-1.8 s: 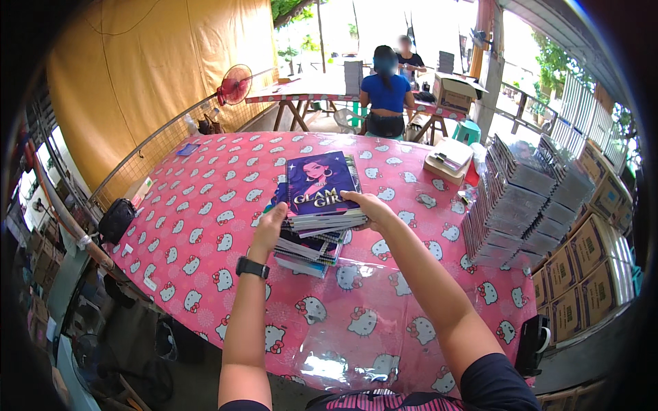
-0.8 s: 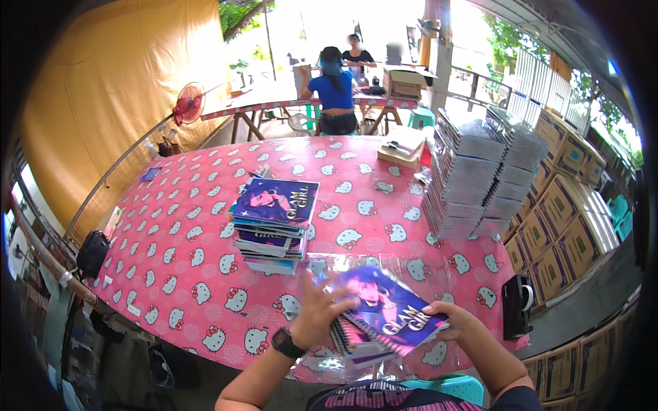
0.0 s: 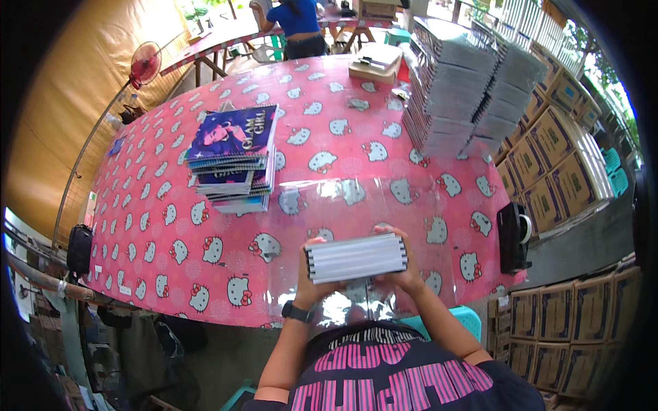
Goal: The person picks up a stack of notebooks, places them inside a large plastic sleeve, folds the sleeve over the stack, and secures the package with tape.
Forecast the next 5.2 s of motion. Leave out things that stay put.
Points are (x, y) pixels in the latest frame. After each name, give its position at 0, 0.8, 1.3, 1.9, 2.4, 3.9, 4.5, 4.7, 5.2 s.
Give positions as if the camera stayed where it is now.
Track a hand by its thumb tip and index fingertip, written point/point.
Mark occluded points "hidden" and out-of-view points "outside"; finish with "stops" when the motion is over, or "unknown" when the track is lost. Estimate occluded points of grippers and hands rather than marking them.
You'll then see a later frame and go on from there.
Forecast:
stack of spiral notebooks: (356, 259) (348, 245) (348, 244) (350, 241) (350, 241) (350, 241) (352, 242) (352, 245) (358, 242)
clear plastic sleeve: (355, 241) (363, 248) (364, 246) (373, 244) (380, 243) (370, 245) (356, 247) (352, 248) (347, 243)
left hand: (349, 285)/(320, 246) (339, 231)/(333, 235) (315, 226)/(308, 234) (424, 254)/(415, 257) (409, 254)/(404, 244) (397, 242)/(393, 237) (353, 246)/(312, 224) (350, 251)/(311, 232) (354, 250)/(316, 229)
right hand: (373, 284)/(386, 234) (426, 226)/(429, 221) (426, 223)/(428, 221) (422, 242)/(421, 245) (407, 245)/(412, 249) (397, 267)/(403, 255) (350, 310)/(342, 296) (369, 258)/(374, 232) (389, 184)/(405, 172)

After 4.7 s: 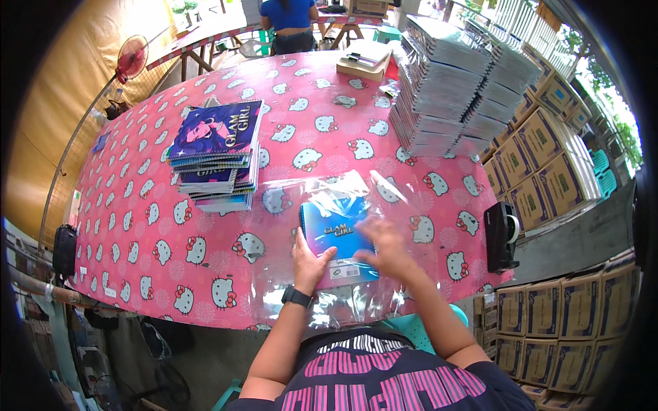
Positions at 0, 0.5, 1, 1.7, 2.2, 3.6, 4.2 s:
left hand: (336, 248)/(297, 229) (340, 248)/(301, 227) (311, 240)/(309, 234) (304, 244)/(307, 235) (307, 243)/(306, 233) (300, 245)/(298, 241) (320, 195)/(304, 175)
right hand: (356, 256)/(361, 229) (376, 181)/(392, 169) (370, 241)/(381, 224) (348, 253)/(377, 229) (348, 248)/(365, 222) (333, 241)/(340, 243) (339, 243)/(342, 244)

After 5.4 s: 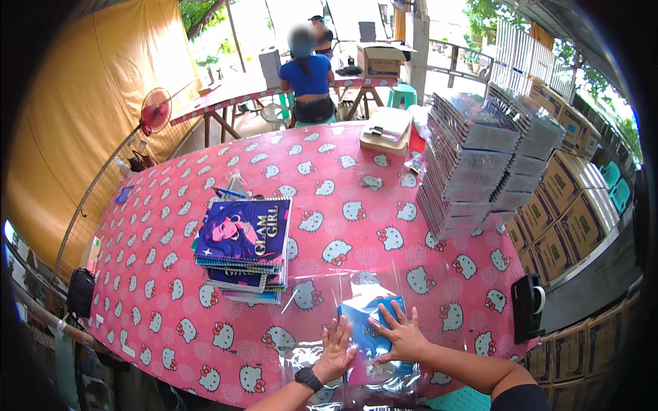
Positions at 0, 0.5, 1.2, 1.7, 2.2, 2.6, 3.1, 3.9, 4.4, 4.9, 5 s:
left hand: (356, 350)/(352, 324) (375, 350)/(376, 322) (368, 348)/(372, 320) (374, 350)/(375, 321) (370, 354)/(339, 320) (351, 371)/(335, 354) (344, 301)/(336, 292) (348, 272)/(349, 265) (321, 257)/(326, 256) (331, 263)/(334, 267) (325, 255)/(328, 256)
right hand: (375, 364)/(372, 320) (368, 366)/(365, 335) (538, 318)/(536, 323) (459, 333)/(459, 342) (408, 349)/(421, 334) (402, 355)/(409, 344) (389, 286)/(390, 284) (380, 282)/(376, 287) (398, 275)/(391, 278) (391, 290)/(387, 287) (390, 292)/(387, 288)

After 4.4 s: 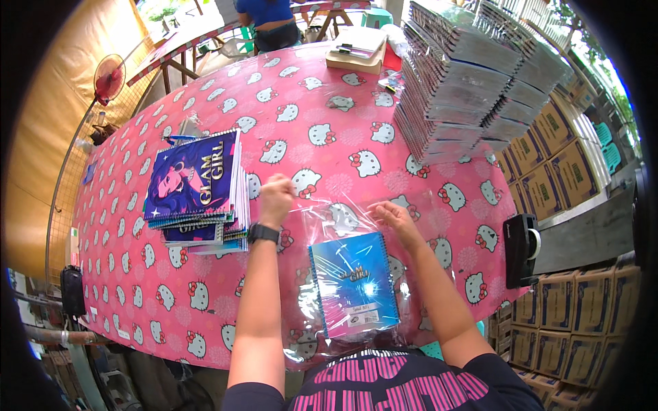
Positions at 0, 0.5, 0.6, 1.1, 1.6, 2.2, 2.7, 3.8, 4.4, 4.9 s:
stack of spiral notebooks: (354, 284) (354, 284) (354, 284) (354, 285) (353, 286) (360, 294) (358, 281) (355, 323) (347, 301) (358, 291)
clear plastic sleeve: (352, 279) (353, 279) (352, 281) (354, 281) (352, 283) (358, 303) (358, 279) (355, 317) (348, 302) (356, 291)
left hand: (288, 192)/(294, 189) (299, 198)/(303, 202) (291, 189)/(295, 190) (335, 252)/(320, 222) (334, 322)/(308, 287) (318, 315)/(303, 283) (343, 302)/(301, 259) (314, 366)/(300, 351) (336, 349)/(327, 305) (333, 351)/(351, 306)
right hand: (377, 207)/(369, 210) (370, 225)/(365, 221) (369, 227)/(365, 222) (361, 232)/(361, 221) (395, 292)/(392, 270) (410, 293)/(408, 263) (382, 303)/(399, 238) (427, 315)/(420, 289) (395, 335)/(364, 318) (465, 265)/(469, 237)

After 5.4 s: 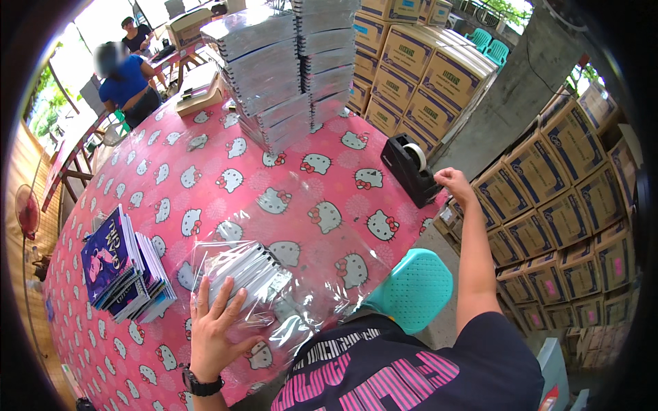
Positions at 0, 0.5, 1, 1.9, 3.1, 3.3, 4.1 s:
left hand: (257, 341)/(244, 293) (263, 337)/(251, 289) (258, 327)/(246, 284) (248, 319)/(201, 270) (223, 285)/(218, 278) (219, 288)/(216, 282) (211, 284)/(211, 280)
right hand: (436, 177)/(438, 180) (377, 214)/(382, 217) (278, 258)/(280, 230) (238, 270)/(210, 225) (226, 256)/(234, 256) (270, 201)/(272, 204) (443, 198)/(444, 201)

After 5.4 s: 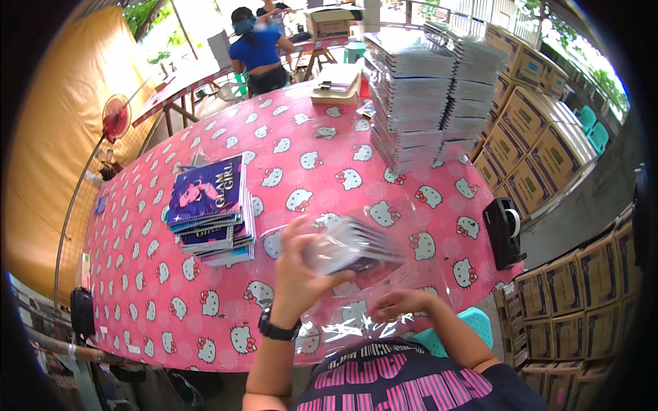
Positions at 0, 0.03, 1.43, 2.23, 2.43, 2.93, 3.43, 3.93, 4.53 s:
stack of spiral notebooks: (352, 253) (357, 254) (347, 274) (337, 276) (338, 280) (336, 285) (337, 280) (333, 272) (342, 275)
clear plastic sleeve: (350, 252) (354, 253) (347, 266) (335, 278) (337, 282) (336, 285) (337, 280) (334, 275) (340, 271)
left hand: (358, 274)/(324, 217) (348, 275)/(313, 222) (338, 286)/(332, 279) (333, 329)/(324, 319) (328, 323)/(328, 314) (326, 332)/(315, 282) (336, 329)/(336, 283) (323, 324)/(312, 285) (336, 330)/(333, 281)
right hand: (381, 308)/(371, 302) (382, 301)/(371, 294) (376, 234)/(386, 215) (372, 318)/(342, 290) (376, 313)/(340, 287) (385, 315)/(337, 297) (372, 319)/(333, 295) (387, 302)/(354, 284) (388, 311)/(344, 296)

